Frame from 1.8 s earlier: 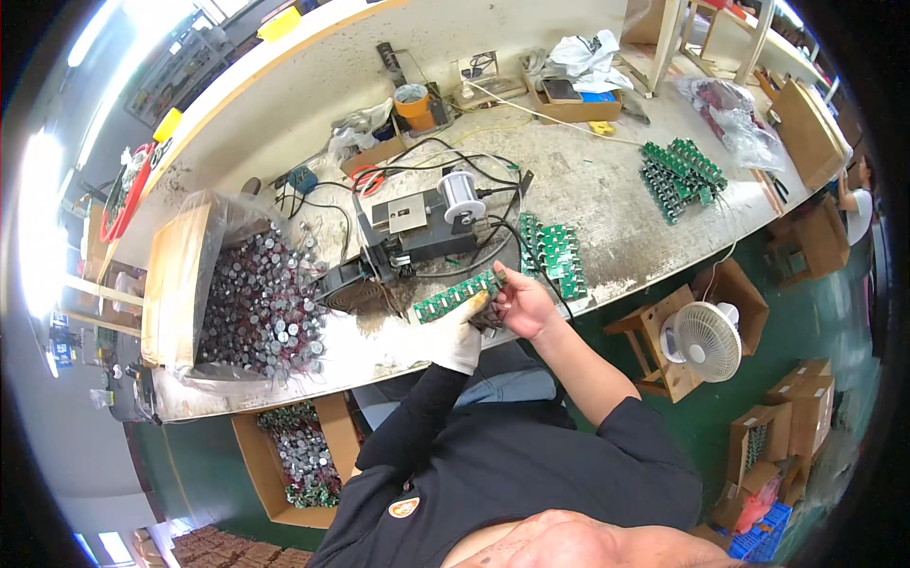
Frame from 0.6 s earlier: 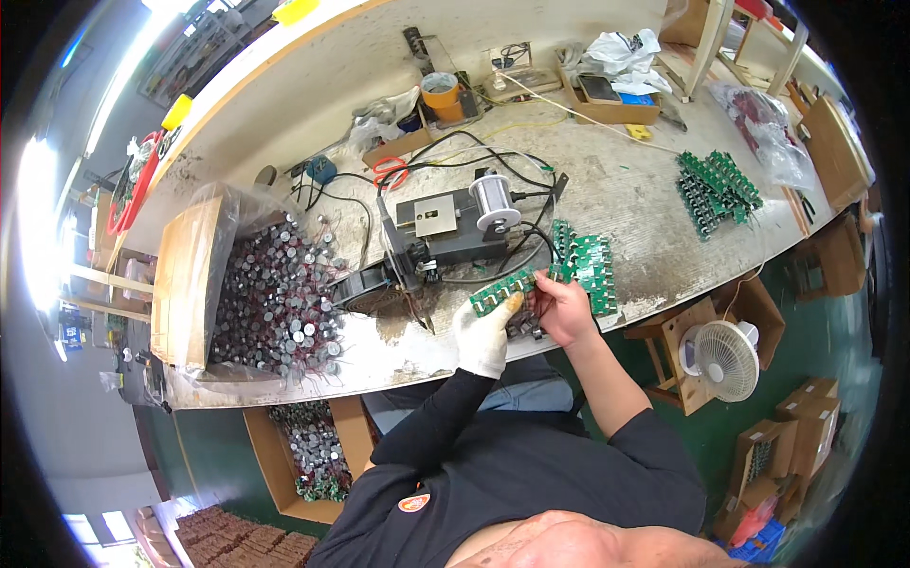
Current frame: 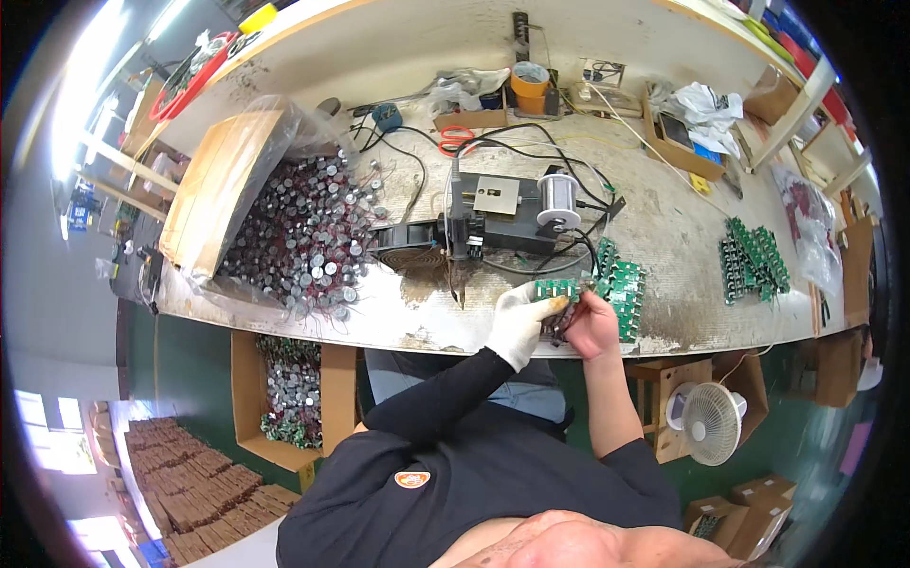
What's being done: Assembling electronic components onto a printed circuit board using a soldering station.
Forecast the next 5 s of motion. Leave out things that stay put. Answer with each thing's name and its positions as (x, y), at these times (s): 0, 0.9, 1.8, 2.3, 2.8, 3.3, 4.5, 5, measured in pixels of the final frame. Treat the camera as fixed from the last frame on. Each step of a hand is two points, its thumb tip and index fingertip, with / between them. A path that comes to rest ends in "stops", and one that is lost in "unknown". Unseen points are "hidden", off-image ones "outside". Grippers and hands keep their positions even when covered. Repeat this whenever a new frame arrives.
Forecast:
green circuit board strip with wired motors: (560, 294) (556, 295) (564, 296) (363, 349) (265, 433) (242, 422) hidden hidden
green circuit board strip: (628, 301) (628, 301) (628, 301) (634, 290) (634, 273) (658, 274) (589, 328) (516, 329)
small round silver motor with wires: hidden hidden hidden hidden hidden hidden (394, 305) (458, 341)
left hand: (561, 299)/(565, 288) (566, 294)/(567, 279) (574, 312)/(578, 295) (410, 353)/(416, 347) (280, 415)/(283, 412) (307, 348)/(303, 344) (356, 294)/(360, 286) (452, 322)/(458, 322)
right hand: (583, 285)/(571, 280) (596, 278)/(577, 272) (558, 333)/(582, 284) (637, 295)/(648, 289) (634, 274)/(649, 278) (659, 272)/(666, 279) (595, 330)/(603, 315) (518, 335)/(527, 322)

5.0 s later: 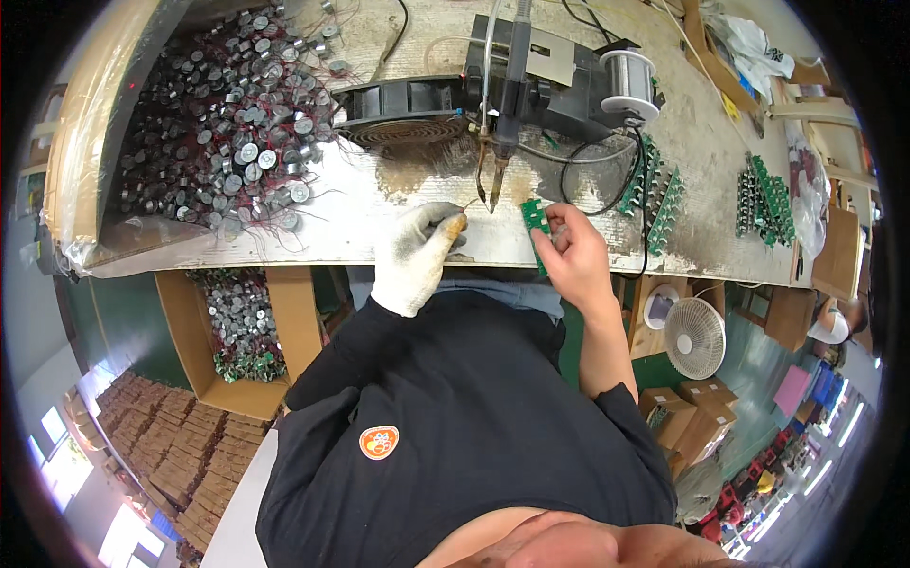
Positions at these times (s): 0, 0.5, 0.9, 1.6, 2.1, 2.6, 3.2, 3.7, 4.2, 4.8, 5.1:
green circuit board strip: (537, 230) (504, 249) (499, 247) (501, 241) (500, 245) (500, 246) (508, 245) (514, 225) stops
small round silver motor with wires: (456, 240) hidden hidden hidden hidden hidden hidden (431, 183) stops
small round silver motor with wires: (287, 220) (287, 220) (287, 220) (287, 220) (287, 220) (287, 220) (287, 220) (287, 220) (287, 220) (331, 214) (353, 211)
left hand: (458, 220)/(463, 217) (466, 229)/(464, 230) (476, 226)/(476, 230) (476, 219)/(473, 225) (475, 219)/(474, 227) (470, 218)/(466, 218) (472, 226)/(458, 214) (281, 238)/(262, 235) (334, 236)/(327, 232) (310, 231)/(313, 207) (341, 223)/(340, 212)
right hand: (539, 236)/(549, 220) (507, 251)/(515, 230) (502, 251)/(510, 227) (501, 243)/(512, 222) (502, 248)/(512, 228) (502, 250)/(513, 227) (511, 244)/(519, 226) (514, 234)/(521, 200) stops

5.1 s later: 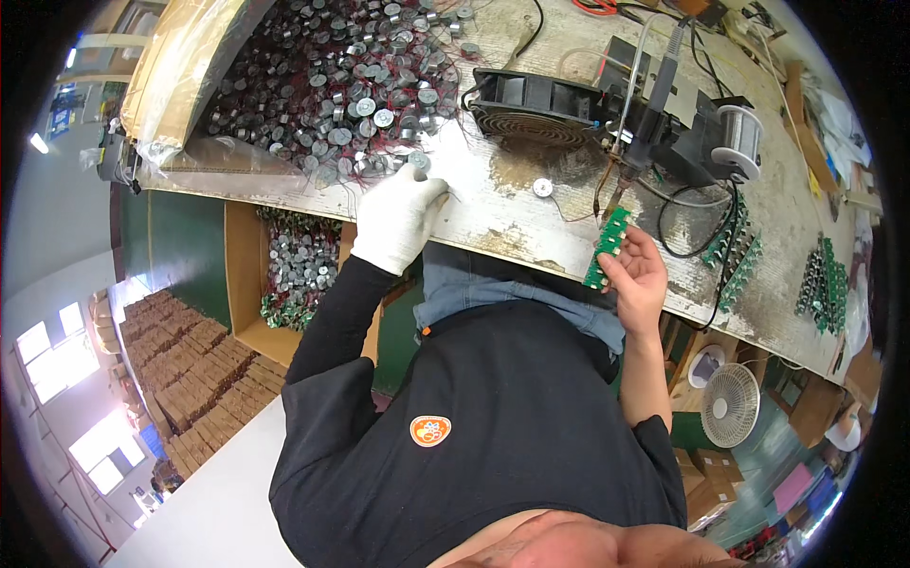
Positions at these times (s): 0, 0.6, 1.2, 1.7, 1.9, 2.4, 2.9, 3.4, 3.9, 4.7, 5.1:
small round silver motor with wires: (458, 192) (501, 200) (504, 202) (509, 210) hidden hidden hidden (534, 247) hidden hidden hidden
left hand: (441, 200)/(443, 190) (529, 238)/(529, 231) (483, 217)/(486, 192) (501, 227)/(513, 192) (500, 216)/(508, 185) (463, 195)/(464, 176) (472, 172)/(475, 149) (545, 226)/(543, 217) (574, 241)/(571, 242) (571, 231)/(573, 235) (570, 228)/(571, 237)

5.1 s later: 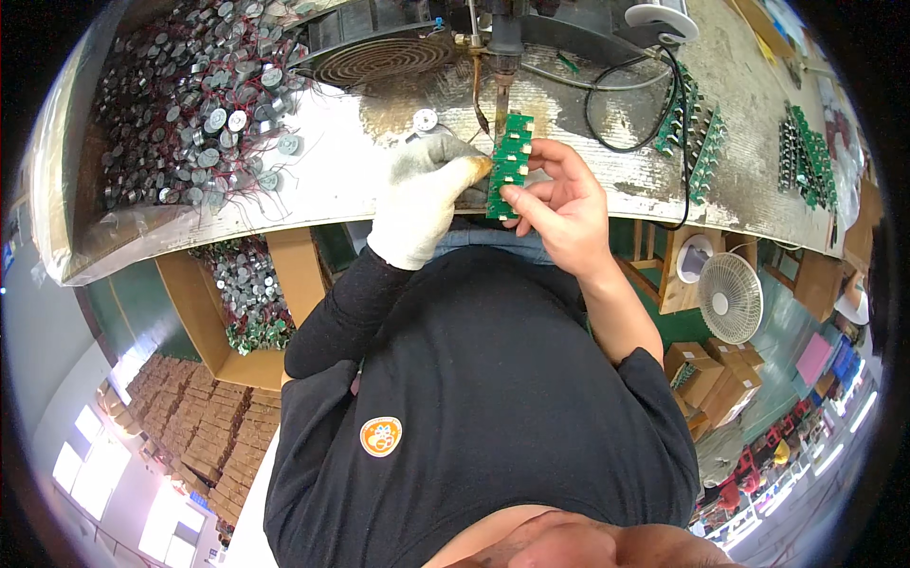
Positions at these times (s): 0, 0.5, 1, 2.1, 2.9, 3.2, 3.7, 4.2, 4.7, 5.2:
green circuit board strip: (509, 166) (509, 167) (509, 166) (513, 170) (525, 161) (519, 157) (518, 162) (511, 153) stops
left hand: (474, 158)/(482, 167) (475, 160)/(482, 167) (471, 157)/(478, 161) (467, 153)/(468, 148) (336, 189)/(310, 171) (294, 190)/(281, 183) (339, 164)/(333, 152) (455, 175)/(455, 171) (471, 155)/(480, 157) (469, 149)/(478, 149)
right hand: (511, 193)/(521, 147) (511, 193)/(521, 147) (510, 193)/(522, 147) (511, 197)/(525, 151) (523, 182)/(537, 144) (516, 182)/(528, 142) (516, 184)/(528, 144) (512, 185)/(526, 138) (517, 182)/(531, 131) unknown

